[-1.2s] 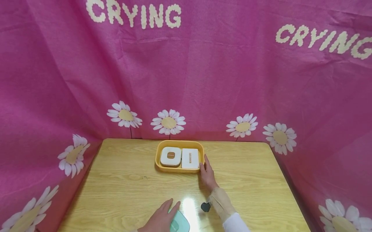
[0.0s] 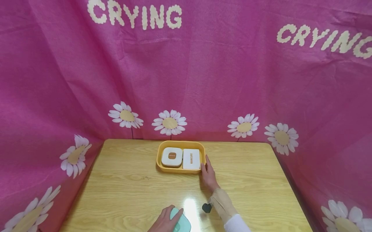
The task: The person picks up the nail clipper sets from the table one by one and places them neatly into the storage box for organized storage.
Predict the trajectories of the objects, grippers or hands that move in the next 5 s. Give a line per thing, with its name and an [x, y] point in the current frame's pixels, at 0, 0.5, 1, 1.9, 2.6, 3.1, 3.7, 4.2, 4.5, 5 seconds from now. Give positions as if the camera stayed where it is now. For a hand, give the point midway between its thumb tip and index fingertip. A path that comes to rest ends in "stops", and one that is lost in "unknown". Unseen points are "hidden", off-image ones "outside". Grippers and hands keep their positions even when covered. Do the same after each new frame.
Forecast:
mint green nail clipper case: [178, 225] [178, 223] [178, 217] [174, 207] [173, 184] [175, 173] [181, 166] [185, 161] [188, 159] [189, 156]
left hand: [187, 218] [188, 220] [187, 214] [181, 203] [179, 181] [181, 170] [187, 163] [190, 159] [193, 157] [195, 153]

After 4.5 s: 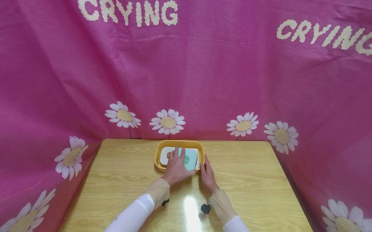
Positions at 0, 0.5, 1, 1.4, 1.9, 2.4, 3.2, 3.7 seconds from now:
left hand: [192, 157] [193, 153] [195, 150] stops

